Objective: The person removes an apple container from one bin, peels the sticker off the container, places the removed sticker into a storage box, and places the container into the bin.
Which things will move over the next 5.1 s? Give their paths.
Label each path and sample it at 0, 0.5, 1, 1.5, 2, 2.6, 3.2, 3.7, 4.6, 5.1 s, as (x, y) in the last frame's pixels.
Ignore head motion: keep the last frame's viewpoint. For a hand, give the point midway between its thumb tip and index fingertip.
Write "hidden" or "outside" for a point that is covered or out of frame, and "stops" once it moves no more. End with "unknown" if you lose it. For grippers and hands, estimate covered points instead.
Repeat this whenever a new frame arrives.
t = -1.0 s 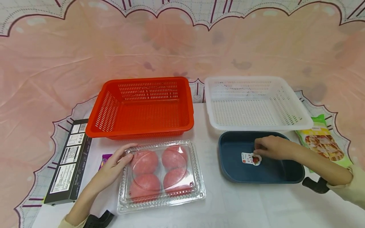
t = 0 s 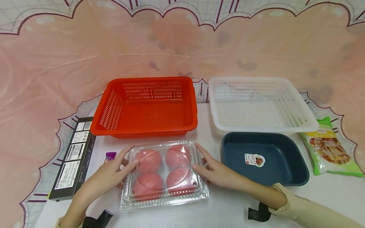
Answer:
clear plastic container of red apples: (164, 174) (164, 173) (167, 171) (166, 168) (166, 168) (161, 169) (162, 166) (157, 144) (147, 102) (148, 98)
left hand: (134, 155) (135, 153) (133, 152) (130, 154) (129, 154) (122, 157) (119, 155) (112, 133) (107, 97) (121, 99)
right hand: (190, 155) (190, 154) (193, 151) (193, 150) (193, 150) (191, 150) (196, 145) (191, 127) (176, 91) (165, 93)

